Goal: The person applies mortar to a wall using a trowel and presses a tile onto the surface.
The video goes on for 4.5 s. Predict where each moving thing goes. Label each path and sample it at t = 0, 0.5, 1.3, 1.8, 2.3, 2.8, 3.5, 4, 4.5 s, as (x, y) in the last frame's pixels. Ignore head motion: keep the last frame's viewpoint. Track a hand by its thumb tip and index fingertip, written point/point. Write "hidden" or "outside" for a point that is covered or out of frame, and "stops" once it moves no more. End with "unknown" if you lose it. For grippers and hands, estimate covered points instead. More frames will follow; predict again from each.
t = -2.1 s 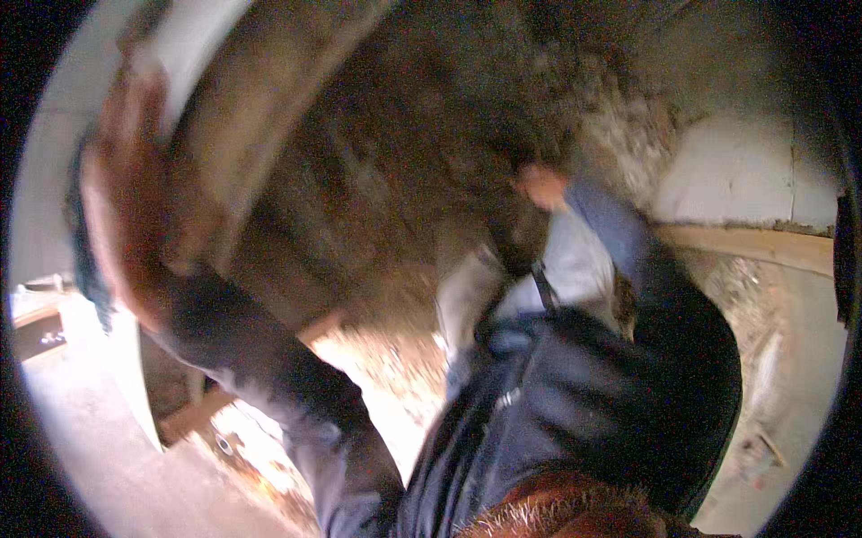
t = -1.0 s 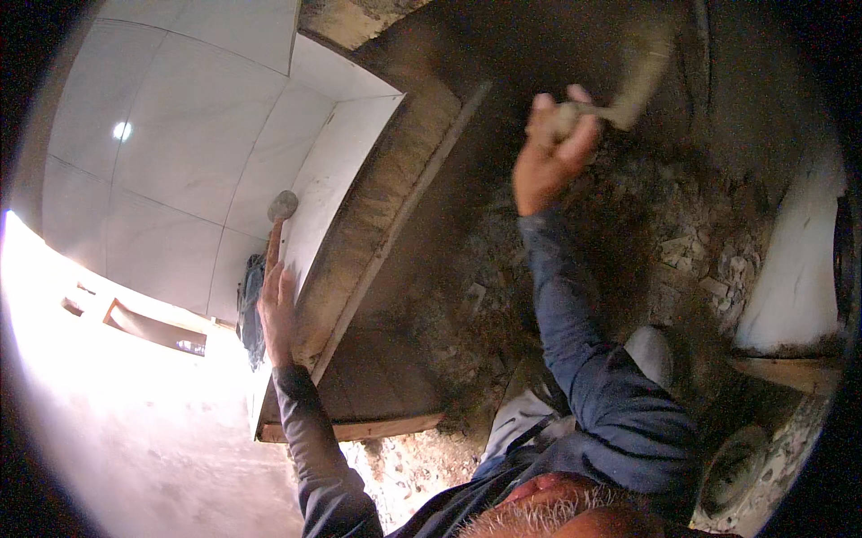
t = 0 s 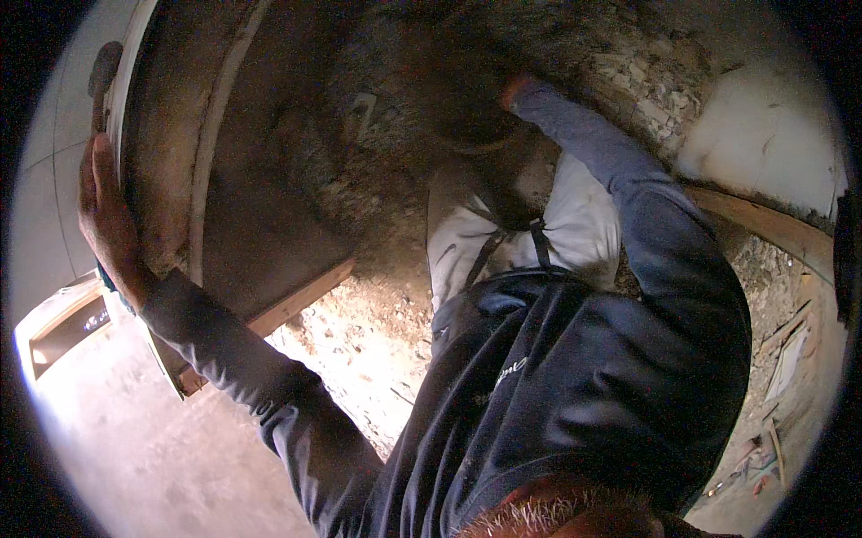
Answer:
wooden-handled trowel: (510, 69) (511, 132) outside outside outside outside outside outside (546, 87)
right hand: (494, 105)/(508, 92) (510, 129)/(522, 142) outside outside outside outside outside outside (560, 102)/(570, 91)

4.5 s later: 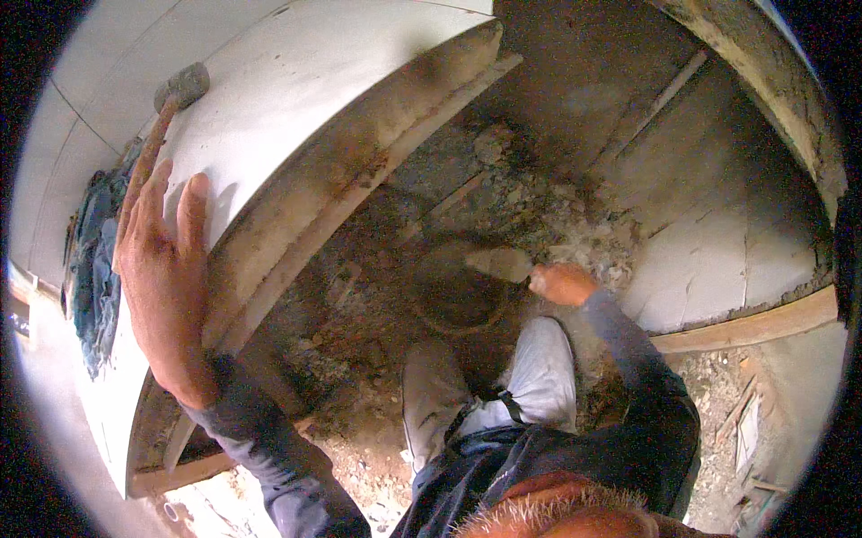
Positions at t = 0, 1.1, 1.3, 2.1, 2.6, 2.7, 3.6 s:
wooden-handled trowel: (523, 272) (470, 288) (488, 222) (550, 71) (541, 48) (526, 41) (527, 106)
left hand: (191, 185)/(162, 169) (295, 107)/(274, 65) (463, 52)/outside (443, 41)/outside (450, 40)/outside (437, 41)/outside (478, 27)/outside
right hand: (534, 284)/(541, 274) (477, 300)/(471, 305) (500, 248)/(476, 241) (540, 87)/(520, 74) (534, 34)/(516, 42) (511, 26)/(508, 45) (539, 89)/(500, 99)

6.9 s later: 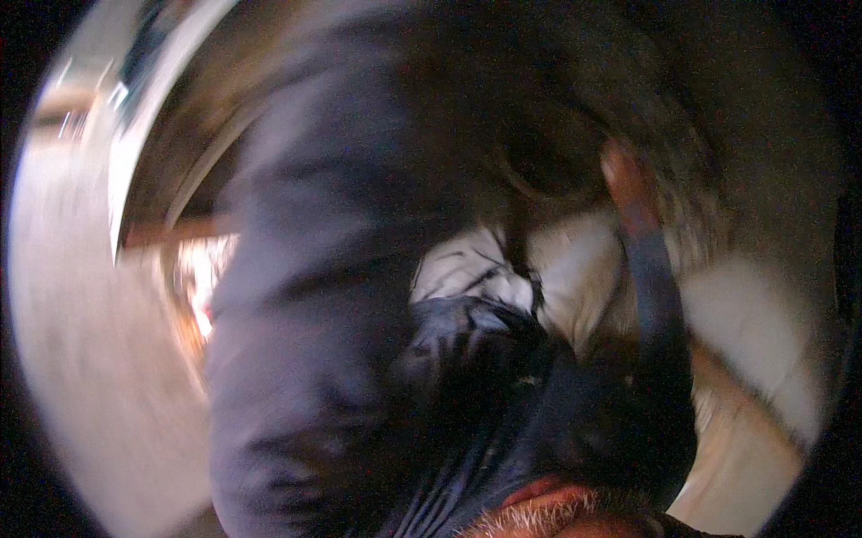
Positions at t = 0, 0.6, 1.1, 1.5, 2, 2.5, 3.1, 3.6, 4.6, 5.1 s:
wooden-handled trowel: hidden (597, 166) (98, 151) (107, 133) (90, 150) (91, 156) (89, 155) (96, 136) (450, 112) (541, 134)
light-colored round mortar basin: hidden (226, 193) (226, 193) (226, 193) (224, 193) (221, 195) (213, 201) (249, 231) (332, 278) (387, 218)
right hand: (610, 166)/(615, 149) (593, 201)/(600, 192) (86, 158)/(122, 131) (115, 156)/(144, 116) (96, 176)/(123, 136) (97, 183)/(124, 143) (97, 180)/(120, 143) (112, 165)/(116, 135) (478, 175)/(495, 150) (557, 169)/(569, 159)

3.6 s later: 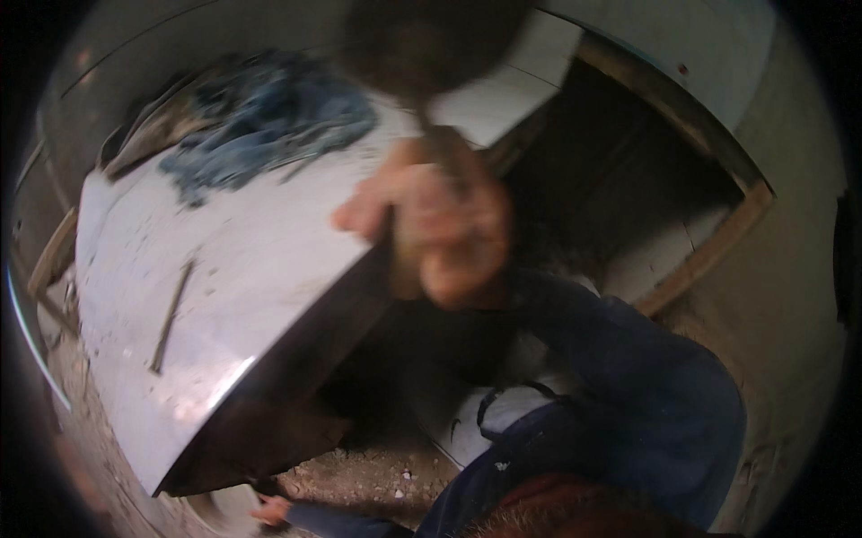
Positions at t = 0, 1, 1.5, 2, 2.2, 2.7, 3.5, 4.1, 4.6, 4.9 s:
wooden-handled trowel: (426, 118) (548, 225) (538, 243) (500, 294) (506, 308) (471, 342) (547, 242) (612, 164) (571, 210) (526, 282)
light-colored round mortar basin: (224, 508) (397, 494) (447, 384) (448, 342) (441, 339) (468, 335) (473, 342) stops
left hand: (254, 491)/(246, 510) (400, 534)/(396, 525) (435, 442)/(428, 429) (420, 375)/(406, 371) (422, 369)/(405, 370) (446, 360)/(436, 360) (422, 387)/(396, 396) (368, 393)/(360, 401) (375, 385)/(370, 389) (386, 362)/(382, 364)
right hand: (423, 192)/(386, 162) (569, 249)/(549, 248) (551, 256)/(544, 255) (517, 299)/(514, 296) (517, 315)/(514, 313) (472, 341)/(482, 341) (557, 243)/(539, 253) (603, 154)/(598, 150) (570, 225)/(561, 218) (542, 282)/(535, 273)

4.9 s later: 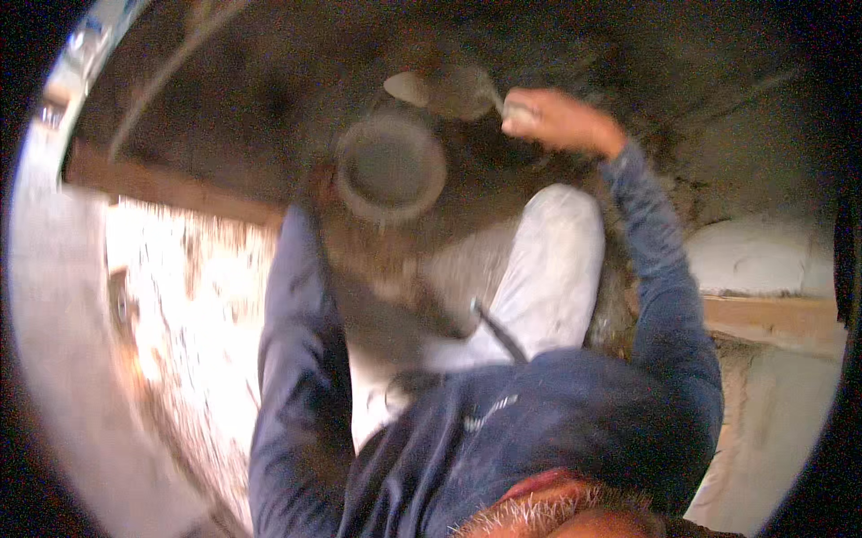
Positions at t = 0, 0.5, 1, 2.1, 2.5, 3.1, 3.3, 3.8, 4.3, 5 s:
wooden-handled trowel: (485, 97) (422, 158) (470, 120) outside (548, 53) (441, 157) (462, 159) (650, 72) outside hidden
left hand: (338, 145)/(345, 149) (361, 145)/(359, 130) (350, 151)/(347, 143) (315, 191)/(317, 195) (348, 158)/(351, 158) (359, 140)/(358, 134) (356, 141)/(354, 139) (330, 171)/(334, 183) (329, 165)/(328, 174) (326, 169)/(326, 176)
right hand: (508, 107)/(518, 97) (416, 164)/(430, 167) (492, 114)/(480, 134) outside (550, 102)/(550, 95) (448, 175)/(455, 168) (474, 160)/(481, 170) (659, 96)/(623, 78) outside unknown

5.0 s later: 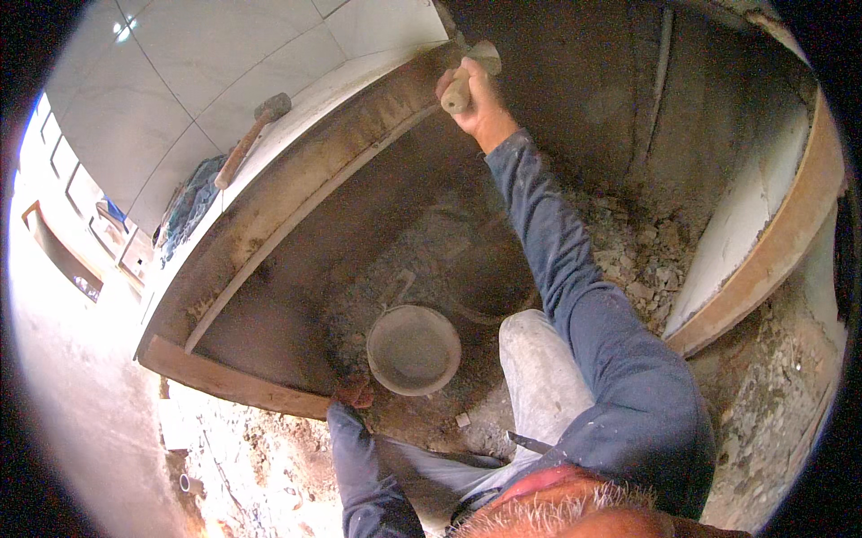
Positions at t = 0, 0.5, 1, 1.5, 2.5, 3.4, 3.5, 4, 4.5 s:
wooden-handled trowel: (471, 71) (472, 61) (466, 44) (507, 60) (493, 75) (541, 78) (552, 74) (540, 92) (558, 151)
left hand: (366, 376)/(368, 383) (366, 377)/(368, 383) (368, 374)/(369, 379) (365, 376)/(367, 382) (362, 378)/(364, 382) (354, 378)/(357, 380) (355, 380)/(358, 381) (342, 383)/(346, 379) (367, 416)/(371, 428)
right hand: (467, 59)/(461, 67) (486, 43)/(467, 51) (472, 25)/(450, 32) (518, 54)/(493, 61) (482, 86)/(481, 91) (523, 70)/(516, 74) (513, 63)/(514, 68) (529, 105)/(533, 106) (540, 148)/(544, 146)

